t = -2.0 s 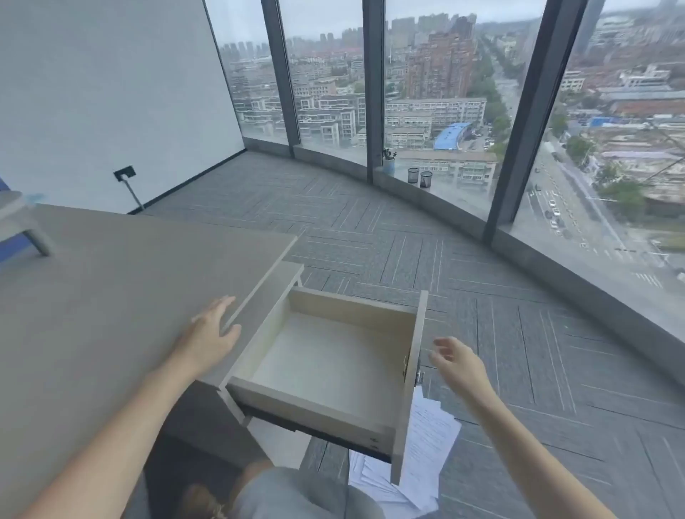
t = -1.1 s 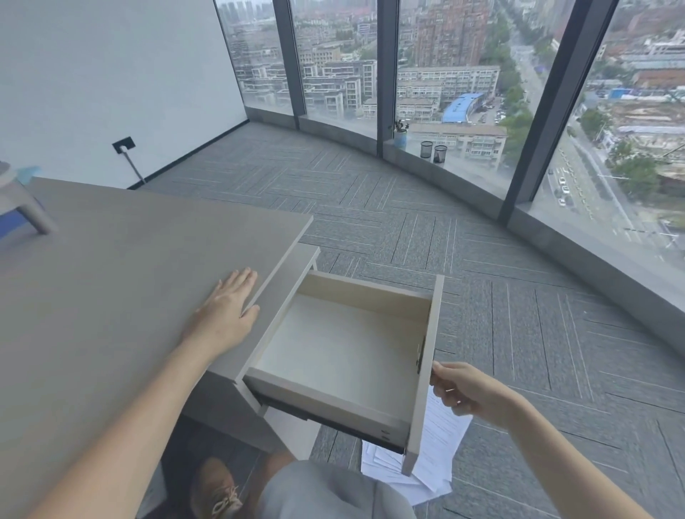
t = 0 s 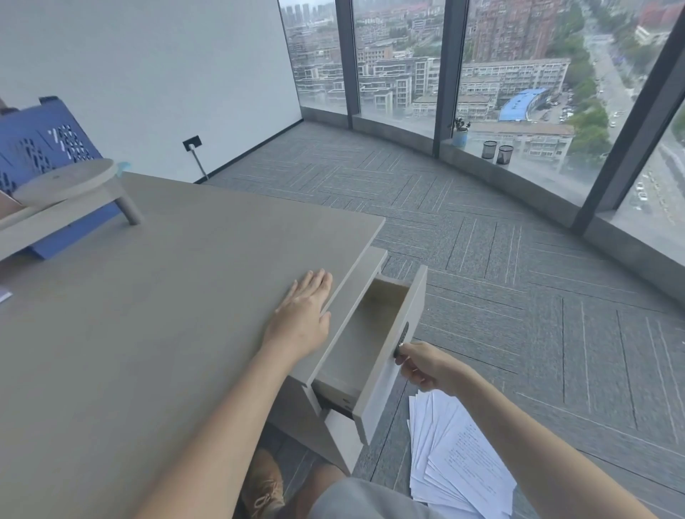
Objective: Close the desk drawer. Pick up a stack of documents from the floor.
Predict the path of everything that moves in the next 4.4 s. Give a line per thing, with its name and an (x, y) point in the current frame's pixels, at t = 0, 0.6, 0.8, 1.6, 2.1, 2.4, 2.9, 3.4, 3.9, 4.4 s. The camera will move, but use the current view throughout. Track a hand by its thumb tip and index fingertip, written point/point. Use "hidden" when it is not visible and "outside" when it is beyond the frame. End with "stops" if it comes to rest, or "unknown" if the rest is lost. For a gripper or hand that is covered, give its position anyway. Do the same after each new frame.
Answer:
grey desk drawer with lock: (375, 348) (353, 339) (351, 328) (349, 326) (350, 326) (350, 325) (349, 326) (358, 325) stops
left hand: (322, 305)/(325, 265) (324, 305)/(326, 265) (323, 304)/(325, 265) (323, 305)/(325, 265) (323, 304)/(325, 264) (322, 305)/(324, 266) (326, 310)/(325, 268) (357, 318)/(363, 303) (440, 338)/(444, 326) (449, 346)/(448, 341)
right hand: (402, 354)/(402, 365) (365, 342)/(366, 348) (359, 339)/(359, 344) (358, 337)/(356, 344) (367, 339)/(362, 339) (372, 340)/(363, 335) (357, 344)/(361, 337) (420, 348)/(421, 327) (536, 366)/(532, 344) (528, 360)/(531, 363)

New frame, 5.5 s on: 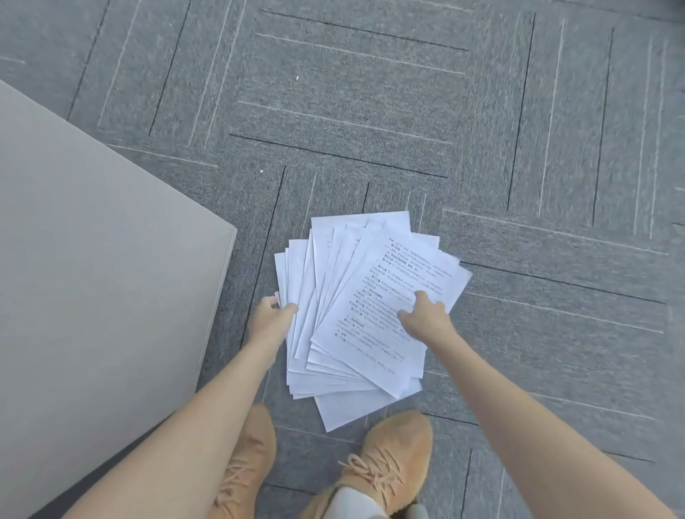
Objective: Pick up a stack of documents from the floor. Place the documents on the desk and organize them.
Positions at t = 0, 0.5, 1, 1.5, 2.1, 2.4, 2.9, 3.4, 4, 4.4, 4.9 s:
stack of white printed documents: (362, 312) (360, 309) (359, 311) (348, 311) (345, 312) (349, 316) (353, 325) (346, 207) hidden hidden hidden
left hand: (294, 306)/(281, 300) (291, 311)/(282, 311) (294, 310)/(283, 300) (307, 313)/(285, 307) (313, 322)/(308, 304) (325, 319)/(325, 318) (329, 321)/(331, 313) (288, 216)/(298, 194) unknown
right hand: (400, 311)/(416, 298) (397, 318)/(416, 286) (380, 316)/(410, 284) (373, 318)/(406, 287) (376, 316)/(401, 284) (392, 308)/(398, 290) (391, 300)/(397, 306) (434, 176)/(430, 176) unknown

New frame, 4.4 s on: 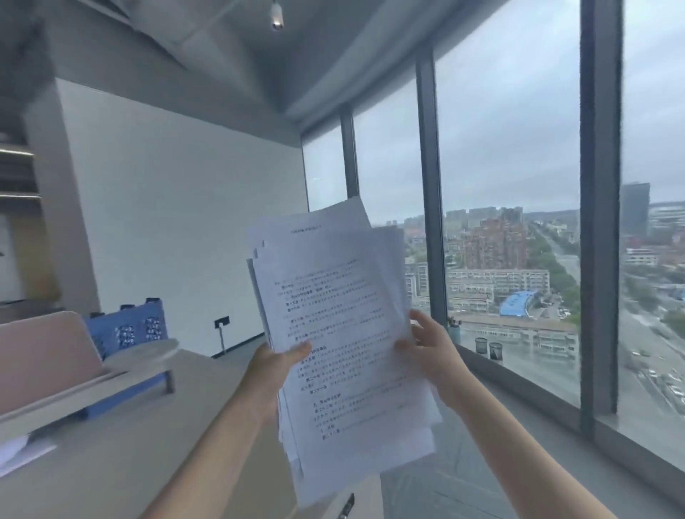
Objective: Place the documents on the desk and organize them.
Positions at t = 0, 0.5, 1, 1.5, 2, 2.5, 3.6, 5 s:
stack of white printed documents: (342, 348) (88, 309) outside outside outside outside outside outside
left hand: (314, 346)/(314, 337) (22, 324)/(26, 306) outside outside outside outside outside outside
right hand: (402, 350)/(390, 324) (182, 327)/(161, 287) outside outside outside (1, 497)/outside outside outside

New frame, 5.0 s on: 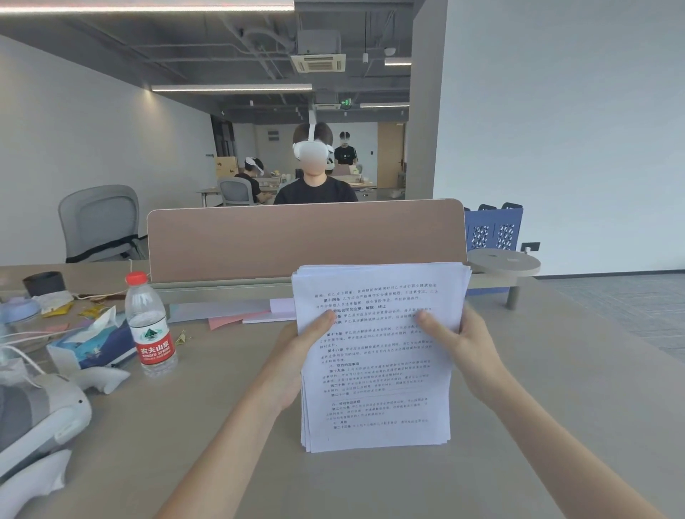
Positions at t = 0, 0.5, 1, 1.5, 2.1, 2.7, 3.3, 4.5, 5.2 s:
stack of white printed documents: (378, 355) (370, 346) (372, 341) (372, 335) (375, 329) (400, 323) (376, 329) (374, 343) (461, 354)
left hand: (337, 314)/(351, 308) (335, 329)/(334, 320) (343, 360)/(341, 357) (352, 361)/(349, 356) (349, 366)/(351, 363) (335, 338)/(357, 338) (329, 347)/(329, 335) (333, 353)/(337, 352) (383, 312)/(411, 336)
right hand: (417, 314)/(420, 297) (401, 336)/(406, 326) (403, 342)/(409, 324) (409, 338)/(411, 342) (415, 357)/(407, 345) (439, 349)/(428, 357) (469, 321)/(474, 304) (458, 351)/(462, 350) (509, 357)/(503, 347)

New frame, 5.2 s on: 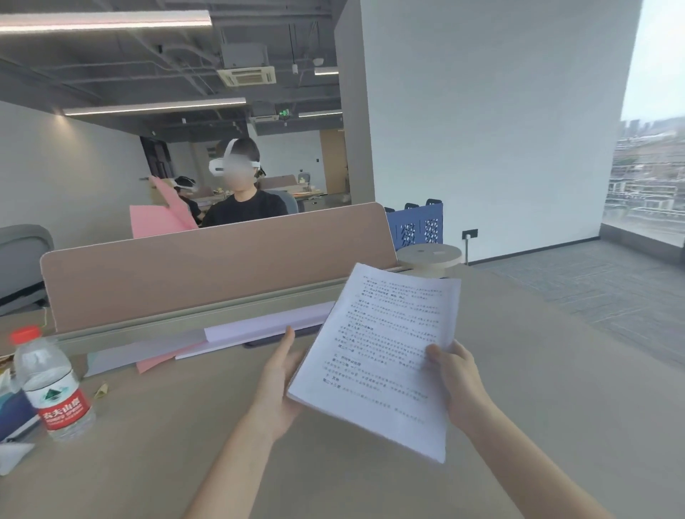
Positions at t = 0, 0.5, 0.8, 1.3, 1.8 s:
stack of white printed documents: (383, 356) (445, 368) (477, 358) (499, 343) (497, 336)
left hand: (300, 329)/(333, 347) (400, 357)/(408, 357) (433, 349)/(434, 349) (454, 338)/(453, 333) (466, 331)/(464, 328)
right hand: (430, 350)/(424, 341) (486, 358)/(478, 355) (526, 362)/(520, 362) (548, 346)/(532, 340) (540, 325)/(527, 320)

